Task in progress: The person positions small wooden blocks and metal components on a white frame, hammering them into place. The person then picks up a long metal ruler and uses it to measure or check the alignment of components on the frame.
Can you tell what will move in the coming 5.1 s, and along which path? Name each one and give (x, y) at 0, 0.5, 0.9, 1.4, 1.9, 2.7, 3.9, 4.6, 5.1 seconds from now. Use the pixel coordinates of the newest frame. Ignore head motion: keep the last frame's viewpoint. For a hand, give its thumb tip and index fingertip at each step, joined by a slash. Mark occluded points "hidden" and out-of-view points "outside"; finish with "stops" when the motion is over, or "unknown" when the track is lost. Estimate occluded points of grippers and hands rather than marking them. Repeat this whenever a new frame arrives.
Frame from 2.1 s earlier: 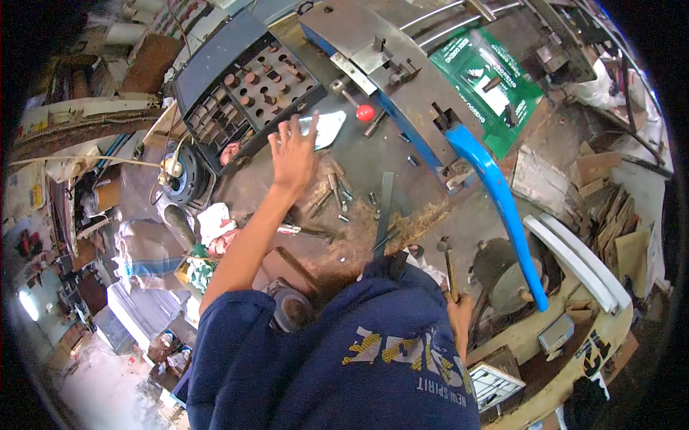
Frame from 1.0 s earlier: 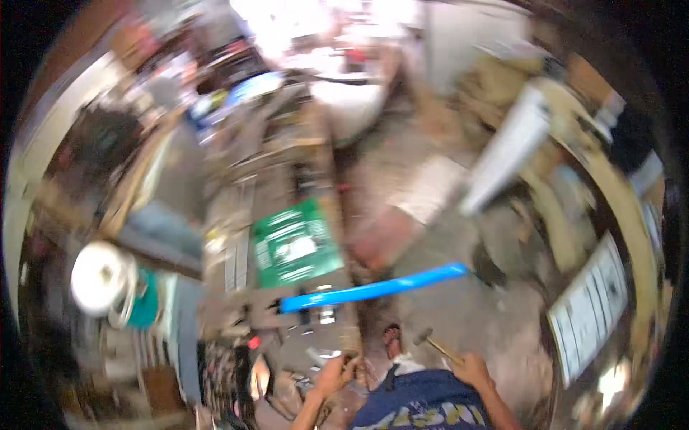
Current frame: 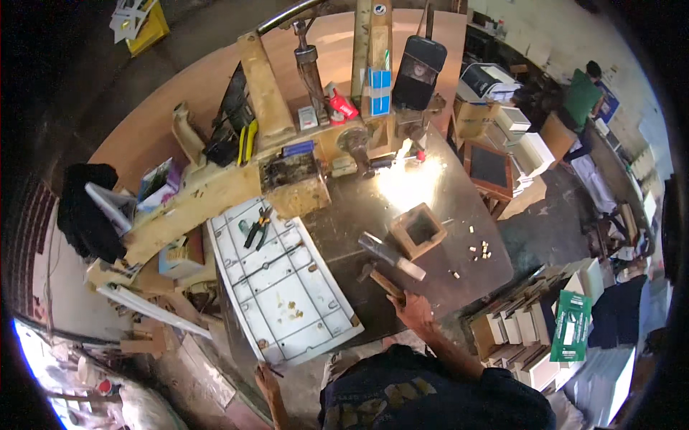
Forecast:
cylindrical metal punch: (272, 371) (278, 378) (276, 382) hidden hidden (274, 385) (302, 415) (307, 323) (314, 322)
left hand: (261, 363)/(267, 363) (268, 367)/(274, 371) (264, 372)/(269, 371) (261, 369)/(267, 373) (269, 372)/(265, 369) (275, 370)/(273, 365) (297, 406)/(301, 409) (304, 323)/(302, 319) (316, 325)/(311, 317)
right hand: (391, 299)/(406, 297) (388, 218)/(393, 213) (405, 145)/(413, 116) (405, 138)/(418, 109) (414, 78)/(433, 58) (414, 93)/(427, 82) (443, 104)/(441, 86) (402, 296)/(410, 281) (396, 295)/(404, 281)

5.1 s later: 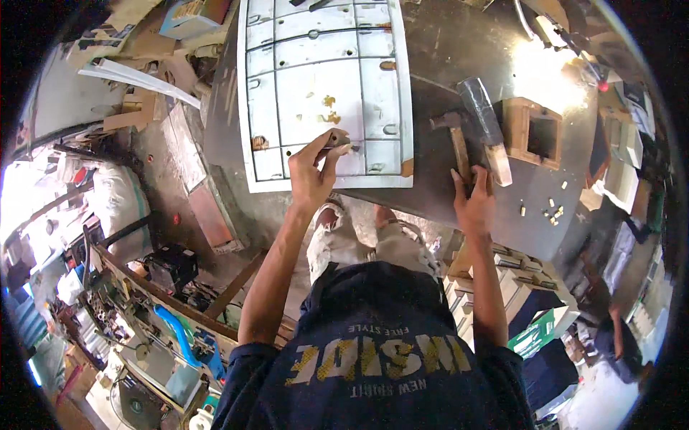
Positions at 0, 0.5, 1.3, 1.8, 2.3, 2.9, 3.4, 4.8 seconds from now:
hammer with wooden handle: (461, 156) (444, 173) (430, 223) (408, 208) (465, 165) (464, 178) stops
cylindrical metal punch: (340, 142) (361, 160) (372, 150) (370, 154) (221, 201) (239, 206) (253, 207) (262, 237)
left hand: (340, 147)/(340, 133) (346, 162)/(360, 145) (357, 156)/(366, 138) (358, 156)/(366, 140) (206, 205)/(212, 186) (244, 190)/(243, 201) (266, 196)/(262, 200) (276, 234)/(258, 222)
right hand: (457, 174)/(475, 166) (434, 204)/(438, 207) (396, 235)/(418, 216) (396, 234)/(419, 212) (463, 182)/(478, 170) (601, 157)/(605, 151) unknown

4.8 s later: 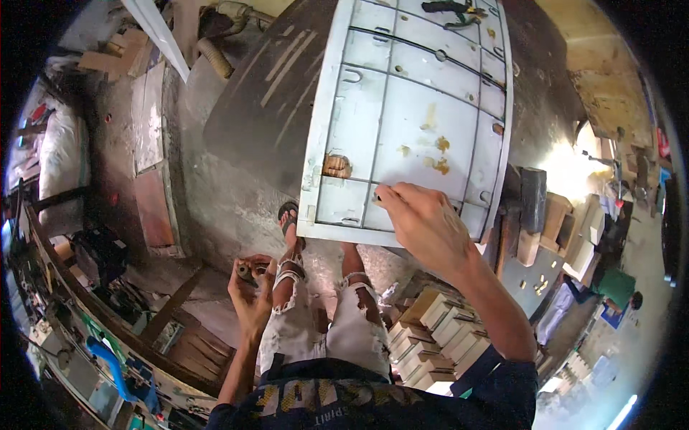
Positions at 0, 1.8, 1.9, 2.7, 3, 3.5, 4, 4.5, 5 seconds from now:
cylindrical metal punch: (248, 273) (264, 235) (262, 232) (414, 129) (408, 120) (430, 129) stops
long wooden block wrapped in black tape: (531, 213) (526, 138) (527, 133) (527, 181) stops
small wooden dowel: hidden hidden hidden (531, 284) (527, 283) (496, 272) (412, 242) (402, 227) (391, 211)
left hand: (268, 273)/(245, 253) (289, 229)/(282, 225) (288, 226)/(282, 226) (422, 130)/(419, 117) (411, 121)/(409, 98) (337, 213)/(334, 193) (378, 264)/(373, 240) (349, 221)/(346, 206) (350, 244)/(352, 227)
right hand: (393, 214)/(384, 186) (508, 123)/(503, 140) (519, 111)/(512, 133) (528, 286)/(536, 285) (528, 285)/(532, 283) (547, 281)/(551, 278) (425, 246)/(431, 226) (395, 230)/(400, 204) (382, 244)/(381, 225)

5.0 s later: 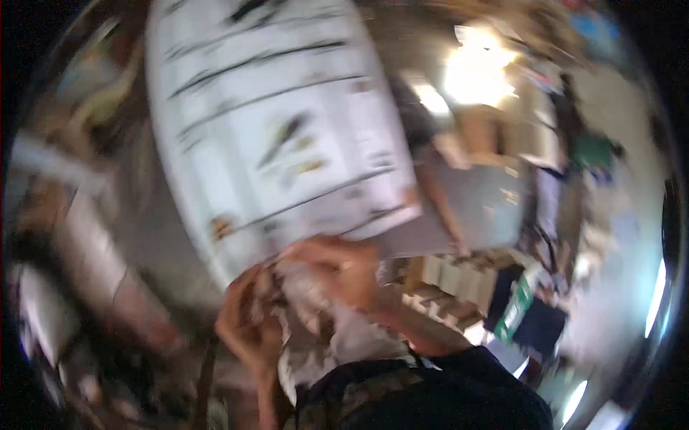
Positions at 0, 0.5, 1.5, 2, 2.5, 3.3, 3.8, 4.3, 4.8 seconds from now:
long wooden block wrapped in black tape: (434, 116) (434, 116) (434, 116) (434, 116) (476, 114) (436, 268) (417, 273) (349, 271) (402, 114)
small wooden dowel: (288, 237) (273, 228) (271, 231) stops
left hand: (266, 287)/(260, 272) (229, 305)/(220, 300) (227, 309)/(220, 304) (225, 314)/(221, 308) (239, 294)/(223, 278) (245, 290)/(225, 269) (242, 284)/(224, 264) (238, 287)/(225, 270) (220, 296)/(205, 275)
right hand: (302, 266)/(291, 251) (288, 228)/(260, 206) (284, 233)/(248, 207) (335, 176)/(327, 132) (498, 109)/(506, 59) (547, 426)/(563, 297) outside/(506, 318) (287, 403)/(264, 282) (361, 125)/(388, 88)

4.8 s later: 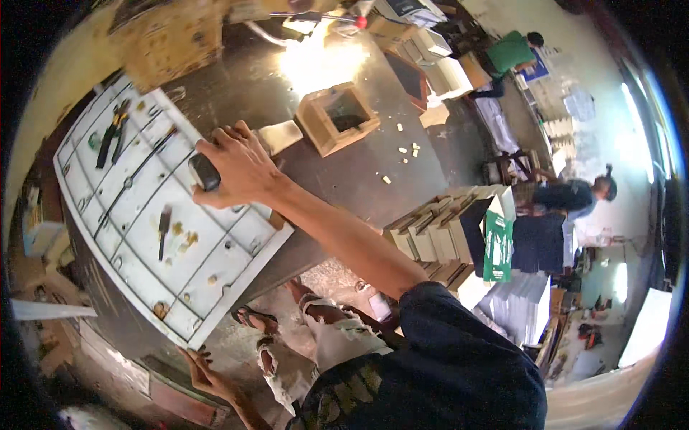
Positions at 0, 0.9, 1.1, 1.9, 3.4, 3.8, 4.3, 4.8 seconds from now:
long wooden block wrapped in black tape: (242, 154) (259, 143) (259, 143) (259, 143) (259, 143) (259, 143) (257, 146) (191, 279)
small wooden dowel: hidden (398, 167) (399, 164) (196, 289) (193, 291) (190, 295) stops
left hand: (195, 357)/(182, 346) (186, 370)/(175, 362) (188, 377)/(177, 371) (206, 348)/(192, 342) (204, 345)/(191, 337) (203, 345)/(188, 337) (209, 346)/(194, 335) (204, 348)/(187, 339)
right hand: (200, 194)/(206, 150) (421, 157)/(423, 150) (403, 163)/(406, 157) (196, 287)/(185, 288) (199, 291)/(189, 285) (197, 293)/(188, 287) (265, 149)/(230, 129) (219, 379)/(89, 281)

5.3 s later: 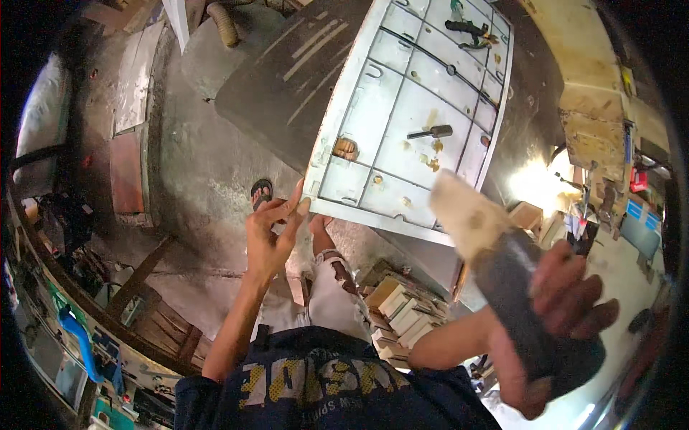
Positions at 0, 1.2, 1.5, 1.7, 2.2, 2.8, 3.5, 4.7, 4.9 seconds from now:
hammer with wooden handle: (460, 282) (460, 282) (460, 282) (460, 282) (460, 282) (460, 282) (553, 270) (483, 255) (475, 254)
cylindrical metal punch: (433, 132) (425, 115) (324, 187) (319, 211) (304, 203) (295, 190) (314, 169) (380, 185) (382, 185)
long wooden block wrapped in black tape: (508, 274) (506, 180) stops
left hand: (298, 210)/(299, 183) (429, 125)/(425, 116) (312, 154)/(315, 161) (316, 193)/(312, 186) (302, 213)/(285, 186) (294, 197)/(276, 169) (315, 178)/(306, 156) (360, 192)/(381, 174) (360, 192)/(381, 175)
right hand: (549, 344)/(554, 250) (506, 197)/(516, 187) (568, 250)/(581, 250) (609, 240)/(616, 244) (615, 239)/(622, 245) (451, 263)/(471, 255) (470, 260)/(470, 259) (453, 278)/(456, 277) (451, 280)/(455, 281)

